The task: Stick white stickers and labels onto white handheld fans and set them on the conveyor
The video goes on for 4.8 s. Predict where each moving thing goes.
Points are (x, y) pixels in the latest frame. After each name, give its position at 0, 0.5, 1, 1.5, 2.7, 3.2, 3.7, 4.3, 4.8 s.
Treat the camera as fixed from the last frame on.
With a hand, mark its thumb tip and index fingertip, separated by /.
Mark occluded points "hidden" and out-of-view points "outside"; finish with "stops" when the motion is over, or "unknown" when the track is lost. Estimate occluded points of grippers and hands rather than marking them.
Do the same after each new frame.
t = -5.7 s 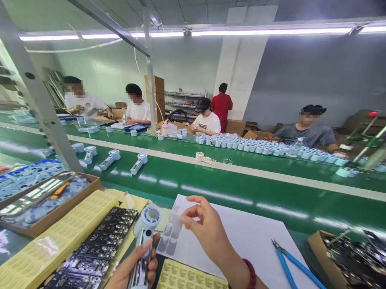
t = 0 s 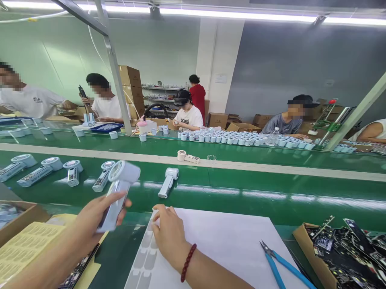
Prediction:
white handheld fan: hidden outside outside outside hidden hidden outside (151, 266) (168, 180)
small white oval sticker: hidden hidden outside outside hidden hidden hidden (181, 252) hidden
right hand: (155, 229)/(150, 213) (139, 255)/(148, 229) outside outside outside outside outside (182, 262)/(179, 255) (159, 253)/(151, 234)

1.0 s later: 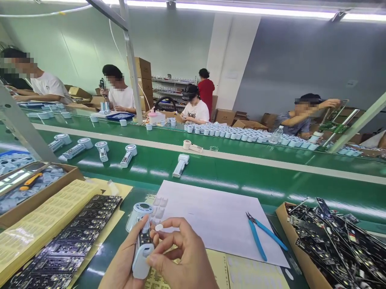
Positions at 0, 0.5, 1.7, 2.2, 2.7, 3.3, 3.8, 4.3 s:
white handheld fan: (141, 238) (145, 240) hidden hidden (174, 228) (169, 185) (176, 155) (200, 168)
white handheld fan: (128, 155) (128, 155) (128, 155) (128, 155) (128, 155) (128, 155) (128, 155) (159, 150)
small white oval sticker: (159, 227) (161, 227) hidden hidden hidden (183, 207) hidden hidden
right hand: (149, 265)/(156, 231) (150, 271)/(157, 231) (219, 270)/(221, 278) (207, 267)/(210, 274) (169, 264)/(178, 262) (183, 211)/(181, 209) (165, 213)/(159, 200) (164, 209)/(161, 194)

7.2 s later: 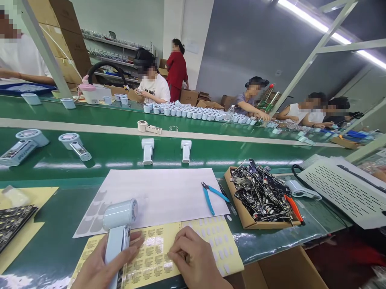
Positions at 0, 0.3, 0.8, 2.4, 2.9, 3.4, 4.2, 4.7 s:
white handheld fan: (118, 235) (115, 237) (107, 229) (128, 149) stops
white handheld fan: (75, 145) (75, 145) (75, 145) (94, 146) (75, 201) (74, 258) (76, 256) (100, 248)
small white oval sticker: hidden hidden hidden hidden (126, 195) (111, 220) (108, 221) (150, 196)
left hand: (139, 240)/(130, 231) (138, 233)/(134, 227) (109, 217)/(114, 210) (105, 143)/(98, 144) (78, 206)/(93, 204) (104, 233)/(99, 240) (104, 240)/(104, 231) unknown
right hand: (170, 254)/(170, 263) (152, 264)/(158, 263) (110, 262)/(116, 260) (117, 216)/(103, 200) (107, 235)/(125, 198) outside/(105, 228) outside/(100, 229) (129, 255)/(149, 201)

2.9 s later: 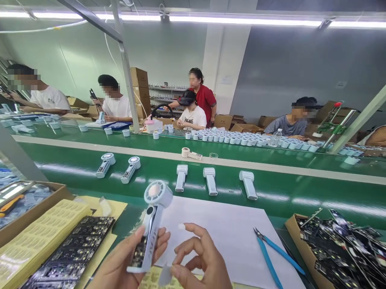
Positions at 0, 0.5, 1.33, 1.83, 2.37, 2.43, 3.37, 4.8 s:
white handheld fan: (150, 225) outside (151, 288) (164, 286) (176, 284) (176, 284) (164, 261) (181, 176)
white handheld fan: (131, 169) (131, 169) (131, 169) (131, 169) (131, 169) (131, 169) (131, 169) (163, 168)
small white oval sticker: (182, 226) (173, 255) (171, 254) (207, 236) hidden hidden hidden hidden
left hand: (147, 228)/(155, 228) (163, 266)/(161, 273) (165, 275)/(163, 262) unknown
right hand: (169, 270)/(179, 229) outside/(166, 261) outside/(164, 261) outside/(204, 242) outside outside outside unknown

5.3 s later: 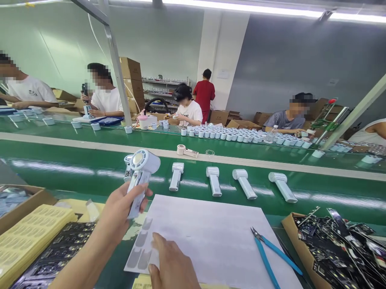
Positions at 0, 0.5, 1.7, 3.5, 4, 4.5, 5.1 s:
white handheld fan: (141, 181) outside outside (151, 280) (150, 219) (147, 168) (148, 172)
white handheld fan: (128, 167) (128, 167) (128, 167) (128, 167) (128, 167) (128, 167) (160, 165)
small white oval sticker: hidden (160, 229) (153, 279) hidden (172, 232) hidden hidden
left hand: (150, 181)/(148, 189) (119, 268)/(121, 253) (143, 279)/(139, 275) (152, 248)/(157, 241) (160, 223)/(159, 210) (148, 162)/(145, 163) (164, 166)/(163, 169)
right hand: (152, 275)/(148, 235) (145, 277)/(158, 231) outside outside (171, 240)/(168, 236) (156, 240)/(147, 215) (153, 231)/(148, 210)

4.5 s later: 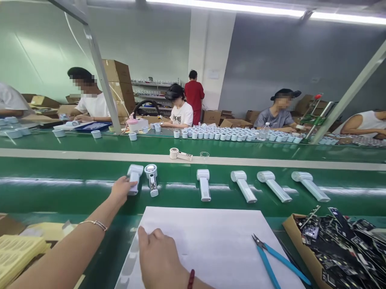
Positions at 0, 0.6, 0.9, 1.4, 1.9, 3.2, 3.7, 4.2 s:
white handheld fan: (152, 179) (148, 175) (75, 254) outside outside hidden hidden outside
small white oval sticker: hidden hidden hidden (127, 269) outside hidden hidden hidden
left hand: (137, 171)/(134, 171) (154, 173)/(154, 176) (85, 241)/(99, 232) outside outside unknown
right hand: (147, 262)/(137, 232) (144, 250)/(138, 226) (145, 245)/(142, 221) outside/(125, 271) outside outside outside outside

